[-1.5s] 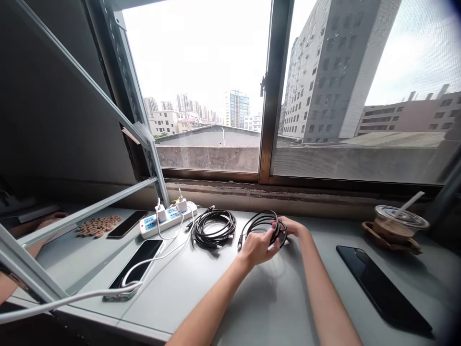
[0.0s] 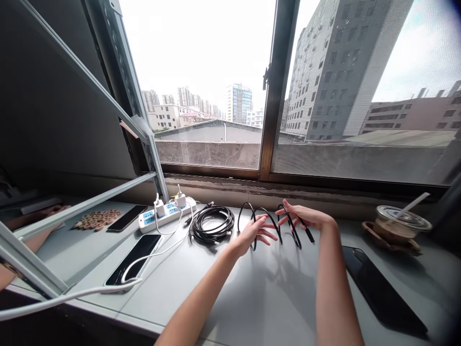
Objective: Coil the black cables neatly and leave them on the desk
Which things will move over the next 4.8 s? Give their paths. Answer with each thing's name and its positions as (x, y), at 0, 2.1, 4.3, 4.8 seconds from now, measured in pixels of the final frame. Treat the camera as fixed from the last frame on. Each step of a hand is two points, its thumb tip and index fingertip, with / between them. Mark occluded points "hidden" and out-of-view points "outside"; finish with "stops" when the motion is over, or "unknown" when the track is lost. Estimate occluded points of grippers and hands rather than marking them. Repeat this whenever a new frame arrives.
black HDMI cable: (274, 223) (266, 169) (274, 164) (262, 172)
left hand: (267, 217)/(271, 218) (267, 165)/(254, 173) (257, 161)/(259, 168) (270, 164)/(264, 173)

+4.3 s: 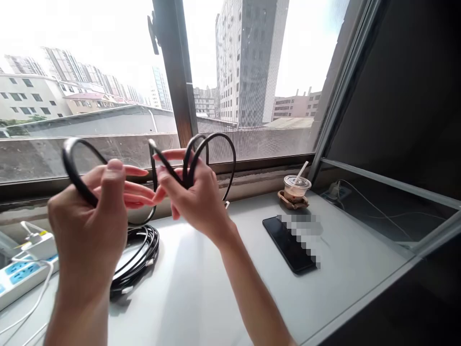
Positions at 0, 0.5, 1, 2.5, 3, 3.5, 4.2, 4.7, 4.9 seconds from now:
black HDMI cable: (162, 168) (153, 182) (87, 190) (167, 177) (138, 175) (137, 189) (141, 181) (172, 197) (172, 205)
left hand: (121, 170)/(140, 179) (157, 169)/(165, 180) (147, 173)/(143, 185) (132, 165)/(131, 194) (105, 179)/(70, 223) (106, 181)/(57, 222) (111, 174)/(81, 210) (148, 179)/(138, 204) (153, 187)/(155, 195)
right hand: (155, 172)/(153, 162) (137, 200)/(134, 202) (145, 205)/(137, 169) (192, 157)/(183, 168) (170, 175)/(183, 182) (188, 179)/(189, 172) (172, 189)/(174, 178) (175, 173)/(180, 147) (175, 181)/(176, 162)

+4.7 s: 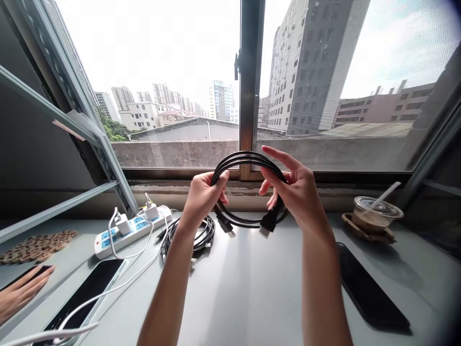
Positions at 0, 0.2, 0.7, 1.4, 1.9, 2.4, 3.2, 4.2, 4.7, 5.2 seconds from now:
black HDMI cable: (249, 190) (248, 196) (248, 196) (251, 196) (252, 198) (248, 200) (247, 228) (239, 233) stops
black HDMI cable: hidden hidden hidden hidden hidden hidden hidden (186, 233) (182, 219) (177, 201)
left hand: (231, 173)/(223, 191) (235, 180)/(232, 187) (238, 172)/(234, 192) (239, 167)/(229, 196) (241, 167)/(229, 194) (245, 172)/(226, 202) (239, 213)/(235, 210) (220, 229)/(209, 229) unknown
right hand: (260, 171)/(259, 151) (258, 177)/(253, 162) (263, 168)/(257, 165) (265, 166)/(259, 169) (265, 168)/(259, 169) (266, 168)/(254, 165) (259, 218)/(256, 213) (258, 220)/(265, 226) (262, 224)/(262, 224) (241, 209)/(244, 213)

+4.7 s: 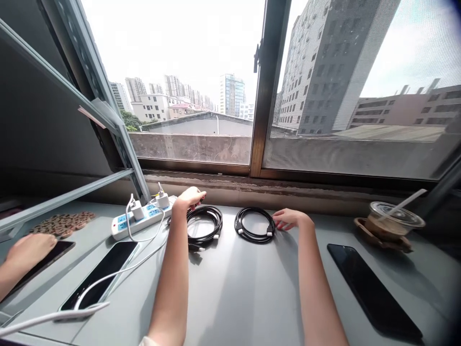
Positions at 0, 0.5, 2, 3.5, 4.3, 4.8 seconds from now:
black HDMI cable: (193, 209) (190, 191) (261, 174) (283, 183) (280, 180) (288, 159)
right hand: (269, 221)/(270, 221) (251, 204)/(253, 209) (427, 150)/(391, 128) (285, 171)/(279, 155) (316, 154)/(298, 153) (333, 159)/(318, 146)

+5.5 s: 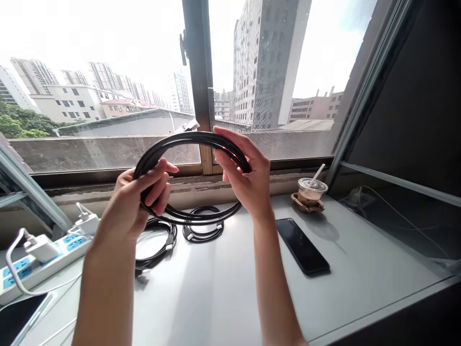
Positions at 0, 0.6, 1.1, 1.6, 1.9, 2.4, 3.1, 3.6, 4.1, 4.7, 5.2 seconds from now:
black HDMI cable: (194, 178) (191, 184) (192, 192) (191, 206) (198, 202) (188, 200) (182, 205) (190, 190) (204, 185) (196, 194) (203, 215)
left hand: (171, 165)/(173, 173) (163, 159)/(159, 185) (181, 168)/(174, 176) (187, 181)/(180, 191) (177, 157)/(187, 177) (187, 178)/(177, 182) (185, 165)/(182, 165) (185, 179)/(187, 181) (188, 179)/(183, 200) (185, 177)/(170, 201) (195, 202)/(187, 209)
right hand: (216, 154)/(212, 131) (203, 154)/(198, 143) (200, 164)/(190, 154) (197, 170)/(187, 158) (203, 172)/(196, 164) (200, 172)/(191, 163) (189, 181)/(188, 162) (213, 159)/(213, 150) (215, 155)/(222, 155) (214, 157)/(210, 154) (208, 197)/(208, 193)

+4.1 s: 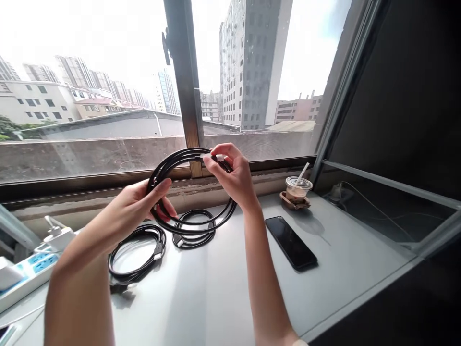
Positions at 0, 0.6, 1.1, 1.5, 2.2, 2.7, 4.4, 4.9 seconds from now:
black HDMI cable: (192, 191) (183, 201) (193, 220) (194, 226) stops
left hand: (175, 185)/(171, 207) (171, 183)/(156, 210) (185, 207)/(177, 215) (181, 217)/(177, 220) (149, 212)/(146, 215) (149, 221)/(139, 225) unknown
right hand: (204, 159)/(210, 159) (202, 161)/(198, 157) (198, 201)/(198, 197) (201, 206)/(201, 204) (212, 203)/(212, 203) (234, 206)/(236, 209) (241, 200)/(242, 194) (240, 201)/(242, 195)

